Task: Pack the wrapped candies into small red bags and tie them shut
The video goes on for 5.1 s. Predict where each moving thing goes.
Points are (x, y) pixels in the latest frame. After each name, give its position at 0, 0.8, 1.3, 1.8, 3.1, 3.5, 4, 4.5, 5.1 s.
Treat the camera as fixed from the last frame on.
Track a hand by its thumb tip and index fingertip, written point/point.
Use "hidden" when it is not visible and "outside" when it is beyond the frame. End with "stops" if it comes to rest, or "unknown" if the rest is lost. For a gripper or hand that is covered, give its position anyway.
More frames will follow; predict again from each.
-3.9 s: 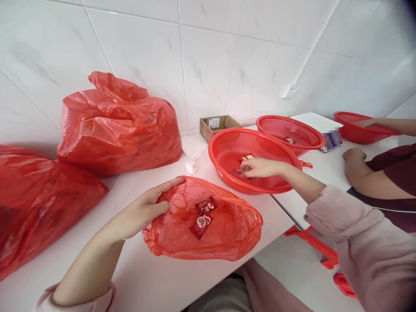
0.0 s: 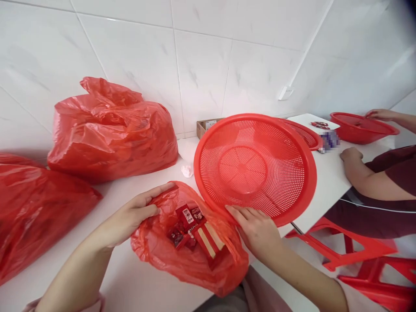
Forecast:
small red plastic bag: (190, 238) (185, 240) (187, 222) outside (181, 264) (179, 274) (190, 285) (191, 310) (201, 287)
left hand: (166, 205)/(177, 185) (141, 255)/(139, 202) unknown
right hand: (242, 219)/(227, 207) (226, 256)/(220, 238) (278, 174)/(272, 164) (196, 153)/(166, 174) (168, 212)/(152, 218) (228, 226)/(235, 234) (240, 225)/(253, 232) (170, 219)/(185, 222) (182, 223)/(184, 219)

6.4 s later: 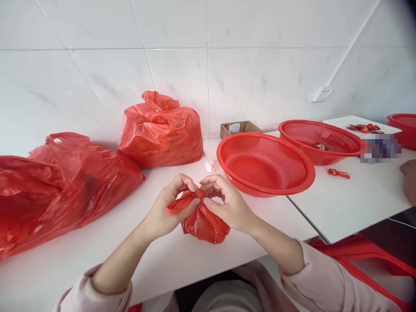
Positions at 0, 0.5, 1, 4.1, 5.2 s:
small red plastic bag: (204, 219) (188, 228) (201, 232) hidden hidden
left hand: (198, 199)/(194, 195) (191, 197)/(191, 192) (200, 203)/(203, 202) (212, 195)/(210, 182) unknown
right hand: (204, 199)/(200, 185) (199, 201)/(198, 194) (211, 199)/(212, 206) (320, 156)/(335, 149) unknown

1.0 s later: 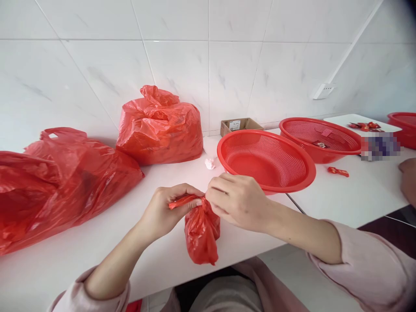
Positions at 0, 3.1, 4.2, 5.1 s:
red plastic colander basket: (266, 161) (266, 161) hidden (326, 138)
red plastic colander basket: (320, 140) (322, 136) hidden (268, 166)
left hand: (201, 201)/(204, 200) (212, 193)/(211, 180) unknown
right hand: (212, 197)/(212, 204) (321, 154)/(336, 148) unknown

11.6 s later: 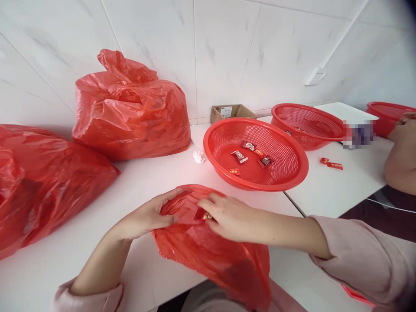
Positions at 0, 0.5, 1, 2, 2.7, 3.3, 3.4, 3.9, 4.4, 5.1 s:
small red plastic bag: (213, 247) (214, 248) (214, 248) (213, 243) (210, 221) stops
red candy with gold character: (203, 214) (198, 204) stops
small orange-red wrapped candy: (234, 172) (236, 166) (237, 161) (190, 227) stops
dark red candy with white ends: (240, 157) (240, 157) (240, 157) (240, 158) (226, 174) (215, 204) stops
red and black wrapped candy: (265, 161) (265, 161) (265, 161) (265, 161) (265, 161) (265, 161) (265, 160) (245, 155) (197, 223) (197, 223)
orange-red candy with yellow lettering: (259, 153) (259, 153) (259, 153) (259, 153) (259, 153) (259, 153) (259, 153) hidden hidden (238, 158)
left hand: (181, 219)/(192, 190) (174, 240)/(194, 197) (176, 242)/(195, 199) (178, 234)/(193, 190) (178, 216)/(187, 179) stops

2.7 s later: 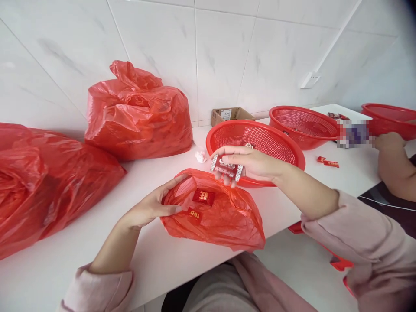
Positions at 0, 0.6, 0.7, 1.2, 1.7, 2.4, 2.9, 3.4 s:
dark red candy with white ends: (227, 168) (218, 198) stops
red and black wrapped candy: (264, 159) (264, 159) (264, 158) (245, 152) (201, 213) stops
orange-red candy with yellow lettering: (258, 152) (258, 152) (258, 152) hidden hidden (238, 156) hidden hidden
right hand: (221, 161)/(211, 163) (250, 146)/(246, 141) (258, 154)/(257, 146) (240, 160)/(241, 158) (234, 146)/(237, 144) (238, 154)/(231, 150) (234, 144)/(229, 139) unknown

